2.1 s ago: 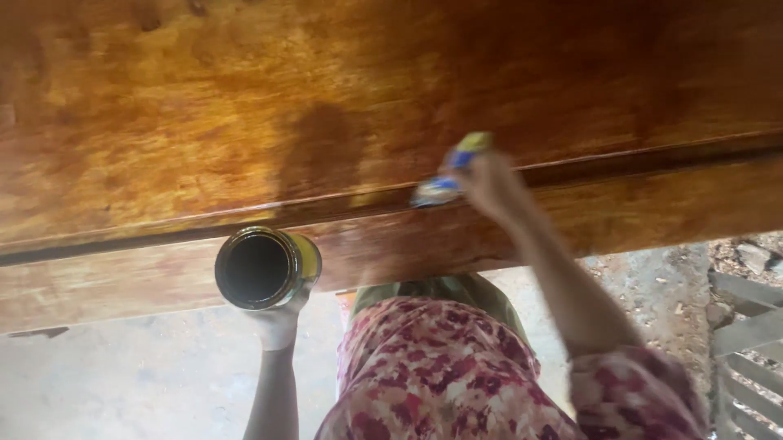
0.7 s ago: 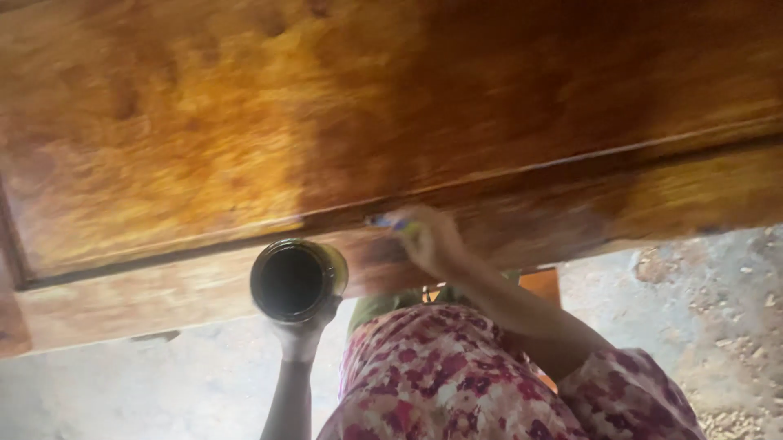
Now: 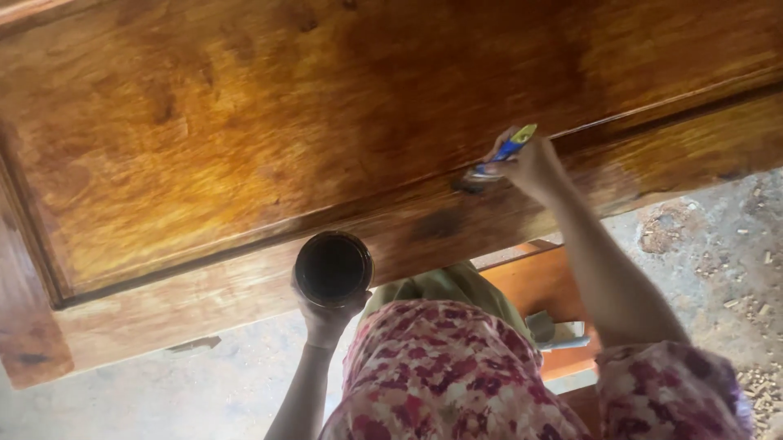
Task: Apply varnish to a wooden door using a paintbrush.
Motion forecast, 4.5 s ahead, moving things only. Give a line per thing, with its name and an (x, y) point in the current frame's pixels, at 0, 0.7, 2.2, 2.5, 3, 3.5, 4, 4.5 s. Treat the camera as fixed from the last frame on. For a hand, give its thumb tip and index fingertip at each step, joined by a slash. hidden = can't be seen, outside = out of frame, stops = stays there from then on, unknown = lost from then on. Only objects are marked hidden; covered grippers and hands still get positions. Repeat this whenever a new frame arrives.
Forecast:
open varnish can with yellow label: (333, 270) (322, 281) (360, 261) (361, 258) (361, 257) (367, 259) (393, 249) (406, 248)
blue and green handled paintbrush: (495, 160) (457, 167) (482, 206) (455, 250) (371, 269) (380, 281) (438, 272) (466, 266)
left hand: (369, 292)/(304, 260) (360, 300)/(293, 275) (378, 294)/(336, 233) (374, 294)/(349, 229) (375, 296)/(341, 231) (383, 295)/(343, 234) (398, 286)/(362, 221) (413, 285)/(378, 217)
right hand: (489, 162)/(498, 151) (449, 187)/(470, 179) (488, 196)/(489, 195) (450, 244)/(449, 243) (357, 278)/(367, 258) (371, 287)/(381, 277) (435, 271)/(433, 274) (478, 261)/(467, 263)

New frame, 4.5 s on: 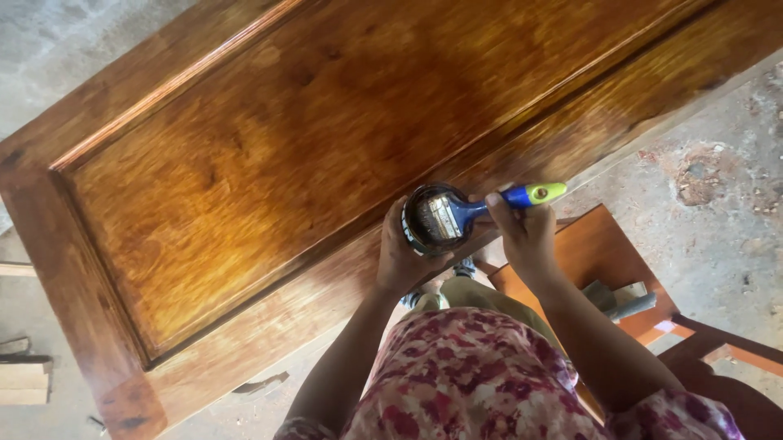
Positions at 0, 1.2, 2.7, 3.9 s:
open varnish can with yellow label: (434, 220) (422, 202) (368, 235) (388, 220)
blue and green handled paintbrush: (487, 205) (588, 159) (607, 155) (735, 92)
left hand: (451, 254)/(402, 198) (443, 234)/(383, 187) (404, 254)/(337, 229) (423, 245)/(358, 207)
right hand: (495, 196)/(487, 204) (609, 148)/(610, 146) (622, 160)/(618, 150) (752, 85)/(748, 85)

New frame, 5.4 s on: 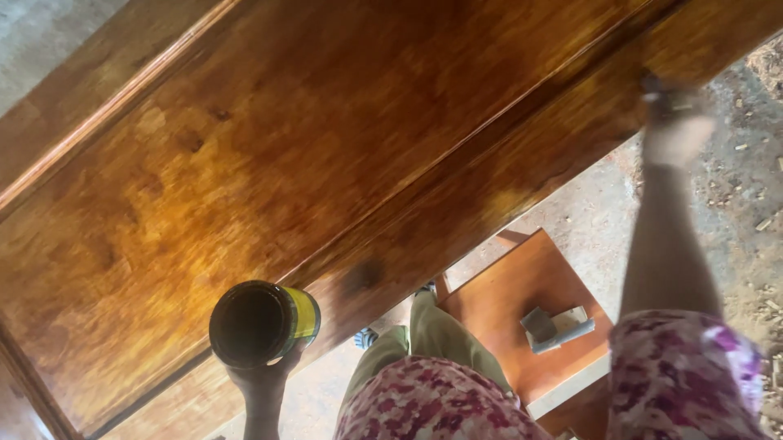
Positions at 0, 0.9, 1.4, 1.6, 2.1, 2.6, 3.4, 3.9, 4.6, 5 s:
open varnish can with yellow label: (263, 324) (225, 374) (173, 425) (163, 435) outside outside outside outside outside outside
blue and green handled paintbrush: (663, 98) (422, 226) (281, 326) (364, 258) (225, 338) (292, 295) (220, 309) (411, 170) (176, 391) outside
left hand: (304, 343)/(240, 313) (267, 387)/(191, 367) (211, 438)/(141, 426) outside/(131, 437) outside outside outside outside outside outside
right hand: (658, 100)/(657, 98) (419, 231)/(424, 227) (271, 330)/(275, 334) (368, 245)/(373, 242) (216, 343)/(222, 339) (307, 299)/(297, 293) (211, 310)/(220, 305) (404, 165)/(413, 152) (183, 389)/(171, 387) outside

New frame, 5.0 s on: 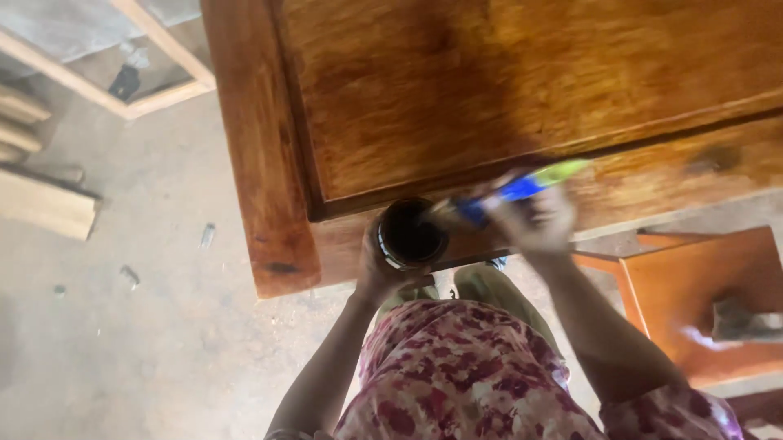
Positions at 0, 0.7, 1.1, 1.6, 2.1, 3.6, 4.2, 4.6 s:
open varnish can with yellow label: (411, 233) (427, 231) (447, 222) (456, 217) (459, 216) (344, 217) (298, 223) (297, 229)
blue and green handled paintbrush: (499, 198) (448, 227) (500, 212) (525, 214) (536, 229) (624, 188) (562, 216) (559, 214)
left hand: (429, 273)/(381, 213) (438, 270)/(404, 206) (454, 257)/(418, 190) (461, 254)/(433, 184) (460, 250)/(432, 186) (375, 242)/(311, 212) (335, 245)/(266, 215) (333, 250)/(267, 222)
right hand: (493, 201)/(498, 189) (431, 234)/(440, 222) (496, 209)/(504, 214) (542, 207)/(547, 208) (532, 218)/(538, 225) (651, 176)/(627, 193) (561, 218)/(568, 213) (574, 223)/(575, 222)

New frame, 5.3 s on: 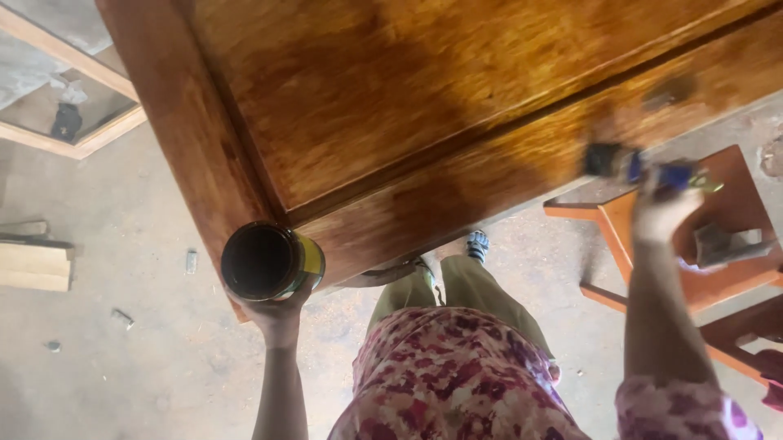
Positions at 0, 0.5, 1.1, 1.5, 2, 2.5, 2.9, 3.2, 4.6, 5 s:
open varnish can with yellow label: (270, 263) (320, 254) (375, 251) (392, 238) (425, 228) (424, 233) (399, 253) (366, 259) (410, 250) (427, 227)
blue and green handled paintbrush: (648, 170) (491, 224) (719, 93) (561, 182) outside (622, 154) (604, 114) (568, 147) outside (703, 144)
left hand: (316, 275)/(235, 254) (359, 266)/(284, 250) (417, 258)/(347, 232) (434, 250)/(370, 224) (465, 242)/(406, 207) (463, 246)/(409, 215) (439, 262)/(386, 237) (409, 269)/(347, 244) (449, 261)/(396, 230) (463, 243)/(415, 204)
right hand: (647, 167)/(656, 170) (488, 233)/(493, 219) (714, 88)/(721, 92) (613, 171)/(592, 166) outside (629, 161)/(628, 154) (655, 111)/(605, 108) (561, 155)/(566, 143) (782, 32)/outside (697, 152)/(703, 150)

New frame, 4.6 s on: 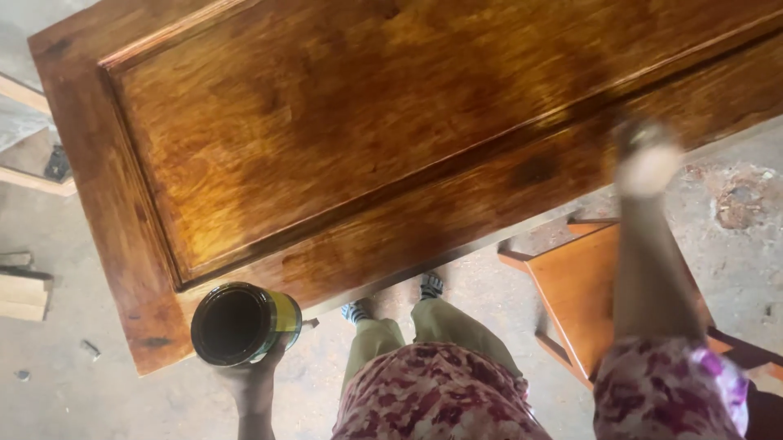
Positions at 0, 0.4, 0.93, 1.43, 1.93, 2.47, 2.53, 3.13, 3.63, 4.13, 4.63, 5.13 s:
open varnish can with yellow label: (243, 324) (263, 301) (272, 303) (253, 312) (185, 353) (128, 365) (126, 365) (109, 379) (122, 366) (139, 357) (173, 334) (184, 334)
blue and green handled paintbrush: (634, 138) (554, 223) (649, 167) (607, 178) (430, 229) (275, 288) (297, 272) (310, 257) (329, 265) (321, 271) (246, 316) (170, 346)
left hand: (288, 333)/(231, 305) (305, 316)/(252, 280) (312, 317)/(259, 281) (297, 326)/(236, 292) (227, 364)/(159, 341) (163, 386)/(95, 359) (159, 388)/(94, 359) (145, 398)/(76, 376) (157, 389)/(90, 361) (172, 382)/(105, 352) (205, 356)/(134, 323) (218, 360)/(143, 325)
right hand: (625, 121)/(638, 121) (550, 230)/(555, 228) (663, 160)/(655, 163) (598, 173)/(594, 170) (413, 250)/(412, 236) (280, 285)/(282, 280) (307, 270)/(308, 266) (323, 250)/(309, 254) (332, 263)/(340, 263) (319, 287)/(315, 283) (241, 317)/(249, 312) (155, 354)/(157, 339)

